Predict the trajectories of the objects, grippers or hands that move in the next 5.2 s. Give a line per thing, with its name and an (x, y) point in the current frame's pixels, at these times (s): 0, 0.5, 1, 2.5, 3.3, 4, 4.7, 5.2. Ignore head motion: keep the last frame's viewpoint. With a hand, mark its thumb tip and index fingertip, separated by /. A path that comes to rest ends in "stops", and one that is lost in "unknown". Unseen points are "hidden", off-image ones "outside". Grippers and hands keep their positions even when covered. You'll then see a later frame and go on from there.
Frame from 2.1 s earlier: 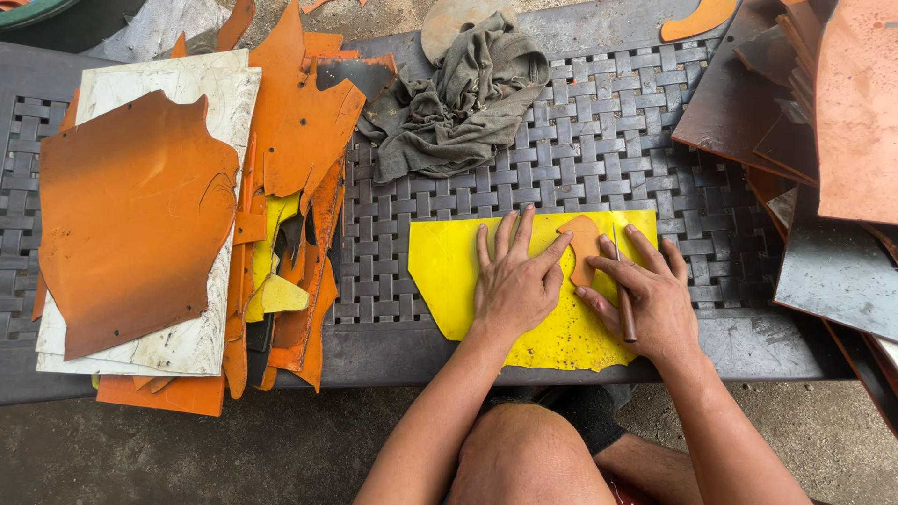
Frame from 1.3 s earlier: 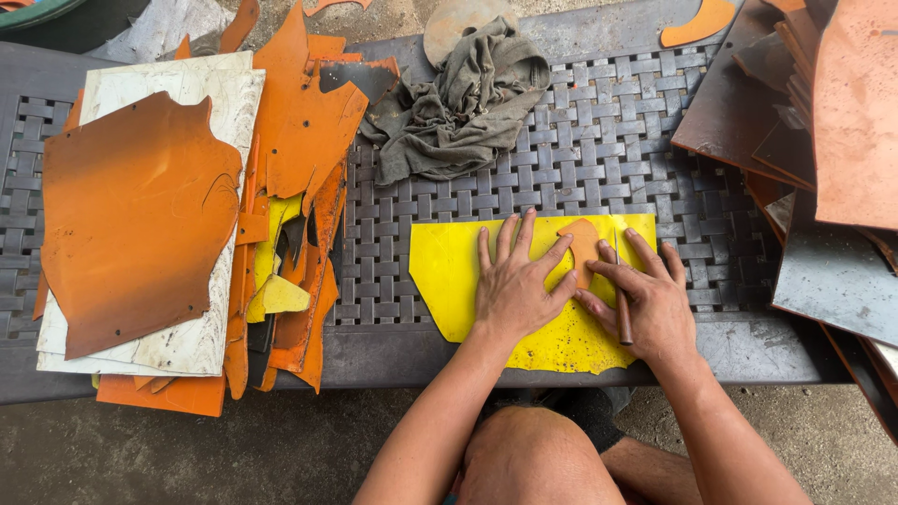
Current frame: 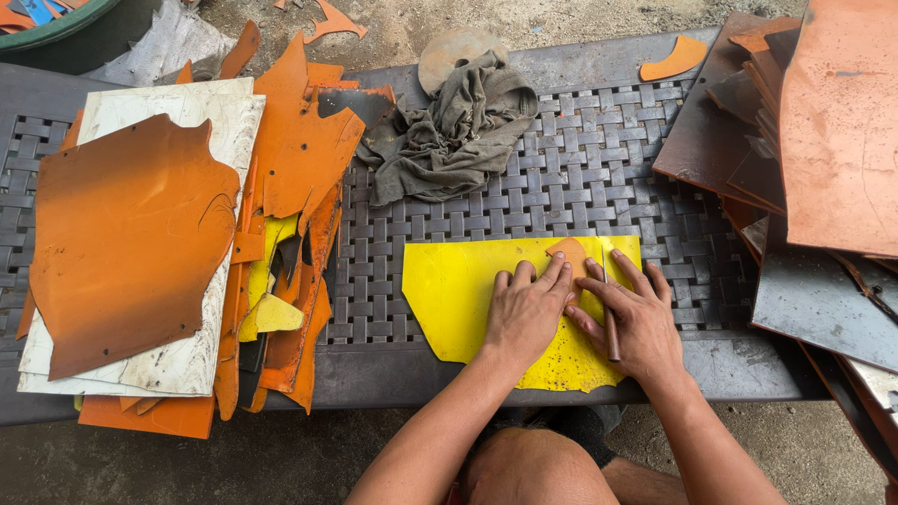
wooden-handled awl: (610, 317) (612, 318) (611, 319) (637, 217) (642, 225) (624, 366) (591, 363) (683, 218)
left hand: (566, 295)/(565, 266) (568, 299)/(567, 269) (570, 299)/(567, 269) (562, 294)/(560, 291) (562, 293)/(560, 292) (568, 273)/(566, 274) (585, 273)/(584, 277) (587, 283)/(592, 283)
right hand: (567, 314)/(579, 279) (568, 316)/(581, 281) (568, 318)/(581, 282) (602, 205)/(592, 228) (608, 211)/(596, 231) (604, 327)/(590, 330) (573, 334)/(573, 328) (646, 174)/(632, 192)

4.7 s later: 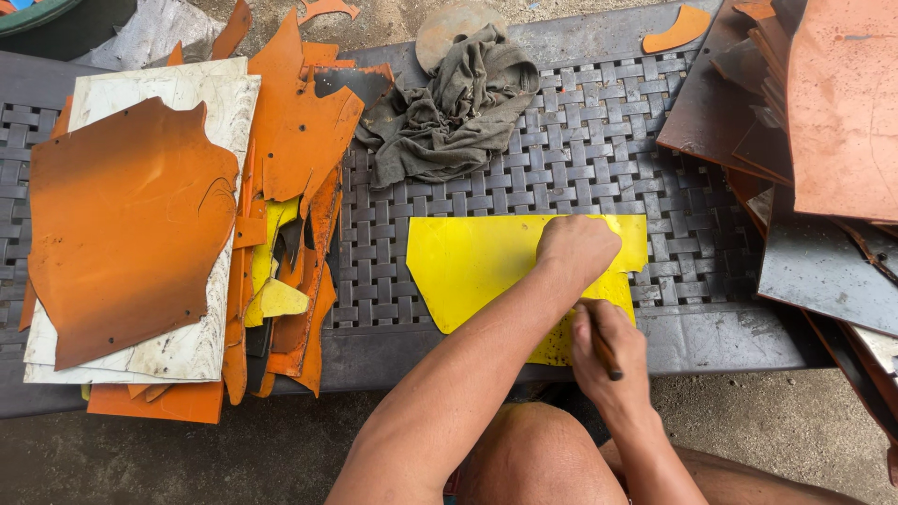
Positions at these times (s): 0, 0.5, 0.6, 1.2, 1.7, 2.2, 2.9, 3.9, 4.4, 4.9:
wooden-handled awl: (599, 341) (701, 191) (710, 163) (591, 188) (574, 207) (620, 181) (620, 293) stops
left hand: (591, 251)/(589, 254) (592, 260)/(597, 260) (591, 259)/(596, 260) (578, 269)/(574, 269) (579, 266)/(581, 268) (594, 282)/(594, 278) (585, 254)/(581, 255) (568, 248)/(562, 251) (570, 252)/(564, 253) (579, 256)/(571, 262)
right hand: (581, 313)/(580, 306) (664, 145)/(646, 165) (661, 113)/(641, 143) (557, 208)/(567, 229) (539, 232)/(563, 251) (583, 177)/(574, 188) (574, 296)/(600, 276) stops

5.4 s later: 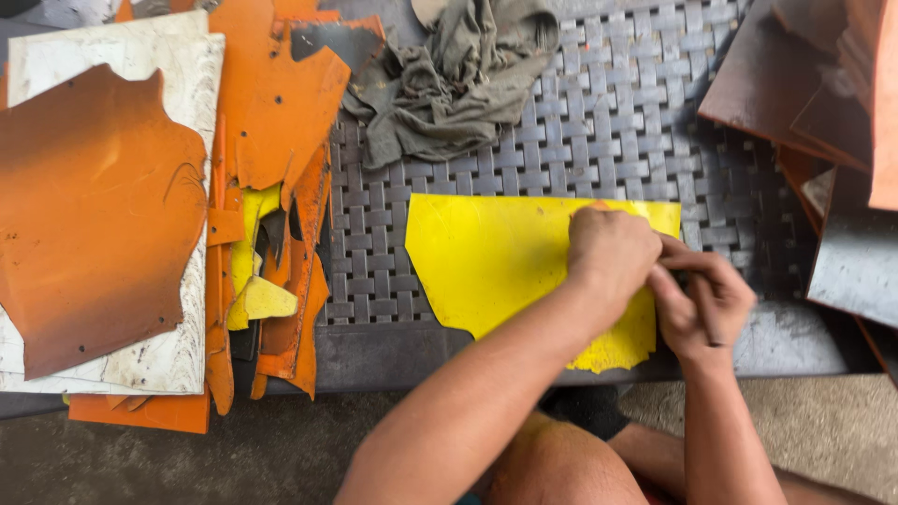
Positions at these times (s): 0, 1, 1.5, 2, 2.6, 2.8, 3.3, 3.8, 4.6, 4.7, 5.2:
yellow plastic sheet: (542, 278) (542, 278) (542, 278) (542, 278) (542, 278) (542, 278) (545, 275) (529, 286) stops
small curved orange template: (595, 224) (589, 254) (590, 253) (590, 239) (588, 239) (586, 230) (496, 294) (535, 323) (613, 241) stops
wooden-handled awl: (702, 297) (584, 198) (563, 213) (622, 141) (659, 127) (793, 160) (689, 378) (685, 373) (650, 297) stops
left hand: (624, 260)/(622, 265) (613, 246)/(614, 258) (614, 247)/(612, 258) (608, 261)/(604, 232) (610, 260)/(600, 246) (616, 273)/(602, 268) (495, 328)/(475, 298) (508, 312)/(521, 299) (608, 260)/(605, 220) (597, 257)/(604, 219) (583, 258)/(604, 226)
right hand: (658, 267)/(670, 264) (547, 227)/(583, 242) (537, 230)/(558, 217) (579, 152)/(586, 175) (624, 148)/(640, 156) (752, 148)/(754, 160) (642, 364)/(670, 352) (655, 357)/(671, 352) (612, 287)/(623, 252) stops

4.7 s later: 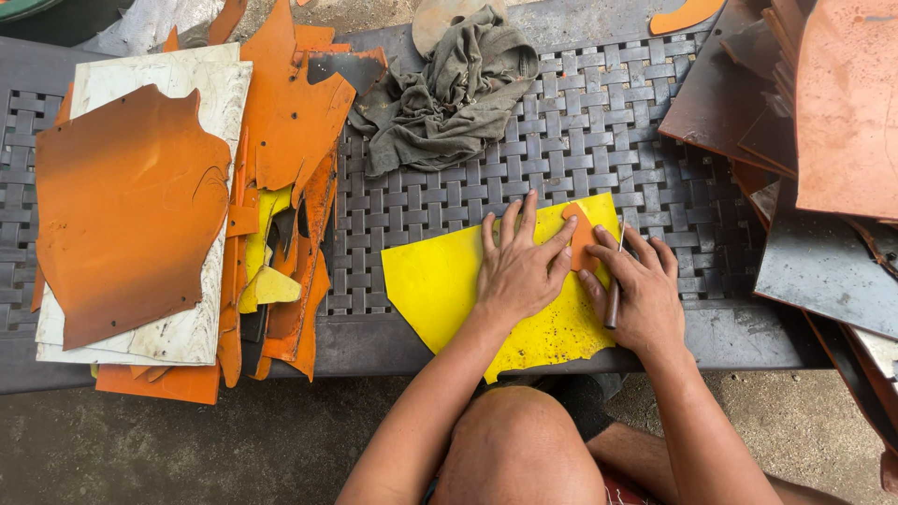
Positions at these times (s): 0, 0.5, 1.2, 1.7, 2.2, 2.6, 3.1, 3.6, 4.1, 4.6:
wooden-handled awl: (615, 285) (616, 283) (618, 284) (617, 285) (620, 283) (629, 282) (623, 282) (622, 284) (617, 282) (641, 182)
left hand: (569, 253)/(575, 221) (557, 254)/(575, 227) (552, 256)/(574, 230) (549, 257)/(574, 229) (549, 256)/(575, 229) (547, 255)/(573, 228) (547, 254)/(572, 228) (551, 255)/(574, 227) (587, 276)/(576, 231) (574, 263)/(573, 231)
right hand: (583, 275)/(591, 249) (584, 276)/(593, 249) (590, 275)/(592, 253) (591, 276)/(592, 254) (593, 277)/(597, 249) (594, 281)/(607, 250) (587, 280)/(597, 250) (587, 279)/(597, 259) (585, 278)/(596, 253) (609, 168)/(595, 189)

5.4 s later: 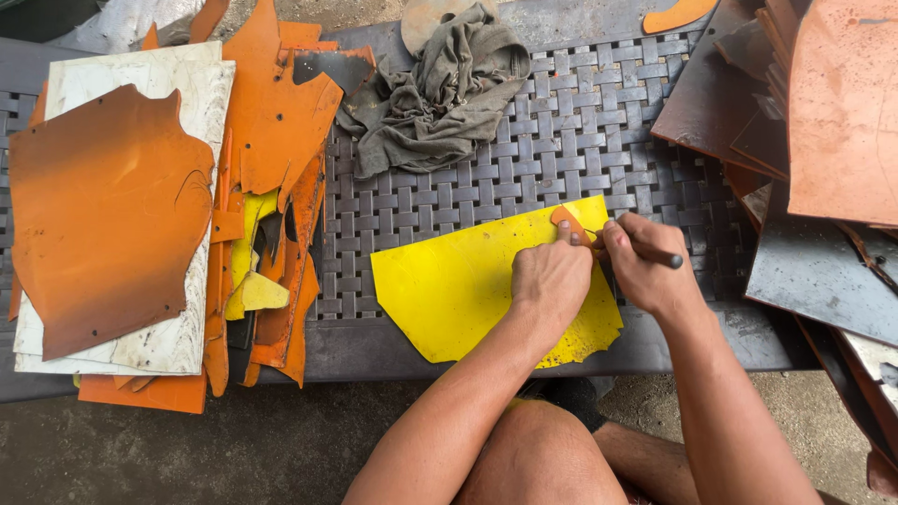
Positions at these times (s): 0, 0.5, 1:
wooden-handled awl: (634, 247) (645, 330) (625, 326)
left hand: (573, 261)/(567, 251) (571, 263)/(566, 260) (590, 247)/(592, 248)
right hand: (613, 226)/(611, 243) (623, 294)/(601, 302) (597, 298)/(590, 305)

